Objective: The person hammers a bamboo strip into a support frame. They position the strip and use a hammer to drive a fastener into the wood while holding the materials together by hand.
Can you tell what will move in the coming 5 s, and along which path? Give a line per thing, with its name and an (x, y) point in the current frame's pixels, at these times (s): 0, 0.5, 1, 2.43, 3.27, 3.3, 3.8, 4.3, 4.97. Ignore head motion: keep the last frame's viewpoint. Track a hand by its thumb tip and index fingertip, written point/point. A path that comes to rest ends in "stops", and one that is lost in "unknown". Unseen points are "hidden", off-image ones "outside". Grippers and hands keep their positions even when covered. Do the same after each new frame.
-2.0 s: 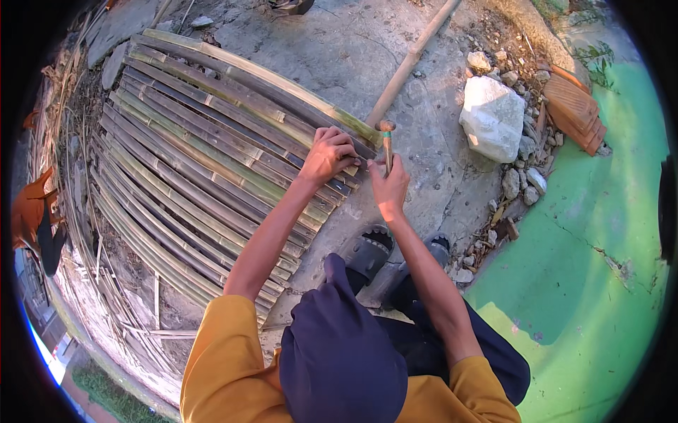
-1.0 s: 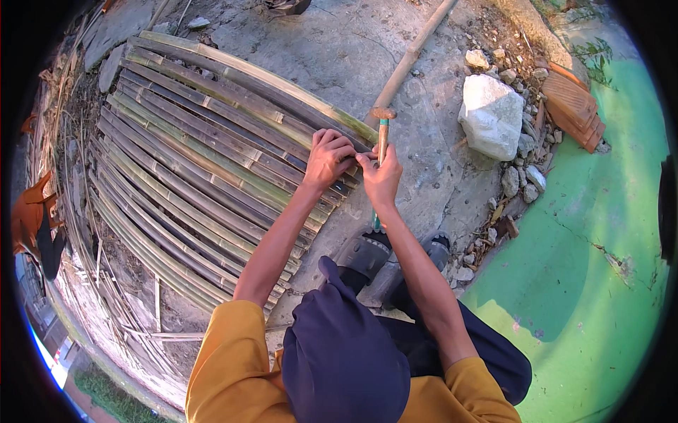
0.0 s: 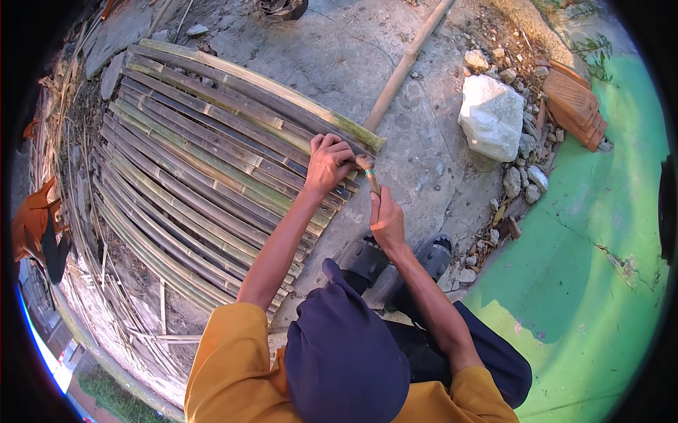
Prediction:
hammer with teal handle: (373, 183) (390, 183) (372, 183) (384, 183) (387, 188) (386, 187) (382, 180) (375, 178) (382, 181)

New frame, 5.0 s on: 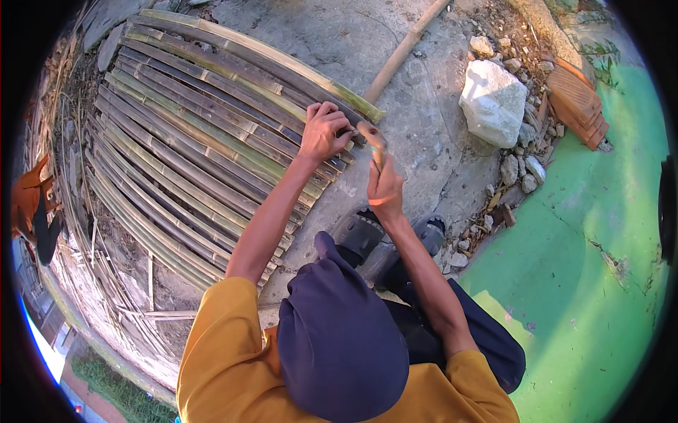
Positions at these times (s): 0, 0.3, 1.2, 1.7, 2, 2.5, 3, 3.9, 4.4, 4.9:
hammer with teal handle: (377, 155) (367, 151) (385, 134) (383, 132) (378, 127) (378, 128) (378, 128) (376, 126) (379, 134) (378, 152)
dark bamboo strip: (264, 65) (264, 64) (259, 60) (258, 67) (258, 63) (255, 65) (258, 64) (250, 60) stops
left hand: (350, 131)/(346, 127) (351, 132)/(346, 128) (340, 121)/(342, 113) (340, 118)/(338, 114) (339, 118)/(334, 113) (338, 113)/(332, 109) (338, 113)/(337, 109) (351, 90)/(344, 62) (352, 100)/(349, 80) (360, 97)/(349, 78)
right hand: (369, 159)/(376, 160) (367, 158)/(375, 160) (376, 141)/(385, 144) (367, 141)/(379, 142) (365, 141)/(377, 138) (364, 137)/(377, 138) (364, 139)/(378, 139) (364, 138)/(375, 137) (367, 140)/(376, 143) (383, 161)/(384, 152)

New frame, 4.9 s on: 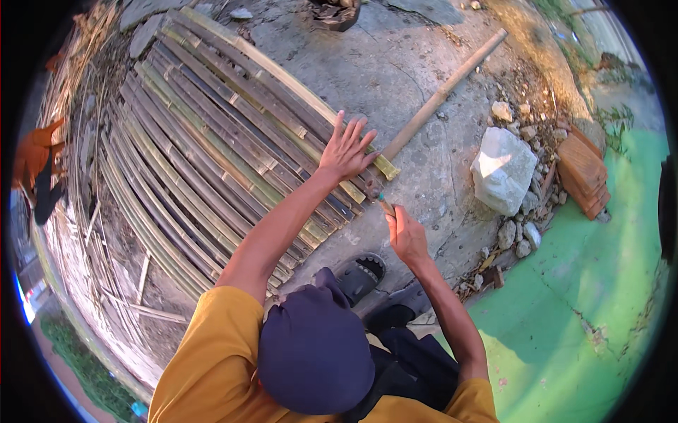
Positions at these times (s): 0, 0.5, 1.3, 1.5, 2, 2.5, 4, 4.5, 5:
hammer with teal handle: (386, 206) (390, 218) (400, 222) (393, 205) (400, 231) (406, 231) (380, 204) (376, 210) (387, 212)
dark bamboo strip: (278, 92) (301, 101) (314, 115) (314, 115) (313, 113) (312, 115) (310, 112) (298, 102) (287, 92)
right hand: (388, 215)/(390, 207) (390, 223)/(391, 213) (395, 221)/(398, 212) (393, 212)/(398, 205) (392, 228)/(396, 220) (397, 226)/(403, 219) (381, 211)/(386, 202) (377, 220)/(382, 214) (382, 221)/(387, 219)

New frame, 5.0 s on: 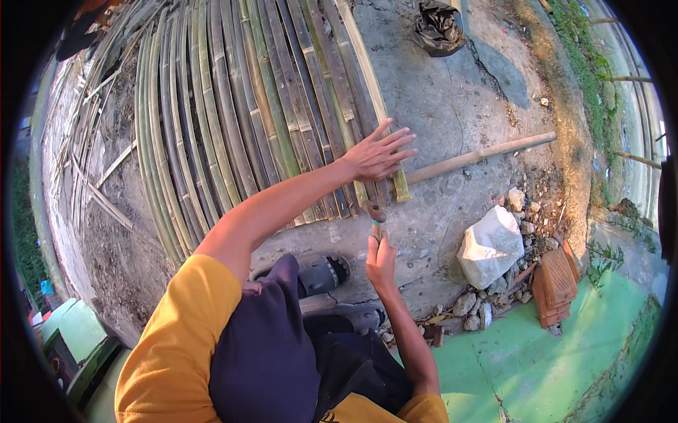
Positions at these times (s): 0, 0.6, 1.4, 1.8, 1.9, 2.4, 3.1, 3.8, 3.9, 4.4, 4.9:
hammer with teal handle: (377, 229) (389, 222) (407, 224) (396, 225) (392, 218) (403, 211) (409, 197) (394, 219) (375, 217) (391, 212) (375, 213)
dark bamboo strip: (353, 76) (350, 75) (346, 64) (352, 60) (352, 60) (350, 57) (351, 61) (355, 72) (358, 73) (355, 72) (356, 80)
left hand: (399, 168)/(417, 151) (393, 166)/(407, 137) (392, 161)/(408, 136) (389, 146)/(404, 118) (388, 145)/(402, 117) (391, 155)/(405, 131) stops
right hand: (368, 235)/(373, 235) (384, 228)/(388, 227) (406, 222)/(396, 223) (396, 226)/(387, 221) (392, 223)/(387, 218) (399, 215)/(393, 213) (402, 206)/(405, 209) (384, 222)/(388, 225) (376, 222)/(380, 224) (379, 217)/(384, 221) (372, 222)/(379, 223)

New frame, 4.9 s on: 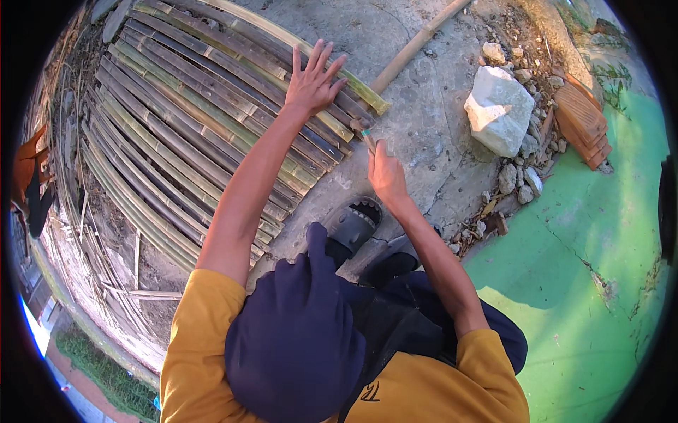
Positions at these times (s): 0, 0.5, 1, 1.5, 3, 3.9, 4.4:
hammer with teal handle: (369, 141) (378, 135) (427, 137) (448, 149) (428, 161) (433, 174) (442, 184)
dark bamboo strip: (265, 43) (269, 44) (249, 34) stops
left hand: (344, 79)/(346, 54) (346, 74)/(348, 50) (358, 122)/(364, 91) (360, 117)/(364, 104) (362, 105)/(361, 76) outside outside
right hand: (372, 151)/(378, 148) (365, 144)/(376, 140) (424, 141)/(428, 145) (449, 151)/(450, 156) (425, 165)/(430, 169) (431, 175)/(435, 179) (438, 185)/(439, 194)

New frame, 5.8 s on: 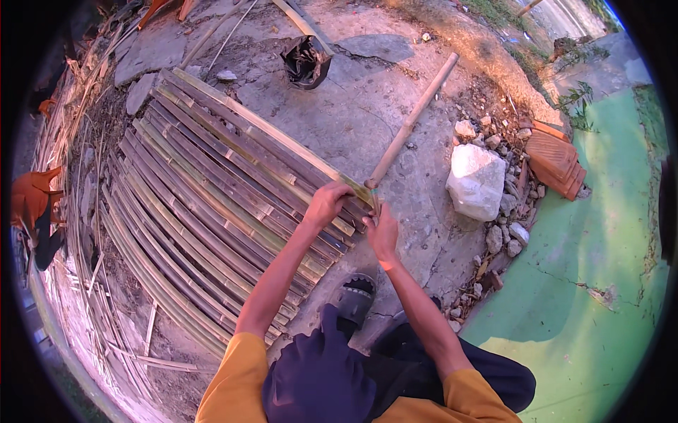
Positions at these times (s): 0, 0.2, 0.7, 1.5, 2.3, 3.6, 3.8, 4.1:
hammer with teal handle: (375, 203) (378, 201) (385, 201) (378, 201) (377, 197) (375, 228) stops
left hand: (347, 194)/(351, 188) (359, 205)/(362, 191) (357, 208)/(358, 190) (353, 201)/(357, 193) (356, 209)/(360, 199) (359, 212)/(358, 205) stops
right hand: (366, 215)/(377, 209) (368, 213)/(380, 208) (365, 202)/(380, 201) (365, 209)/(377, 203) (363, 208)/(376, 201) (376, 235)/(378, 233) stops

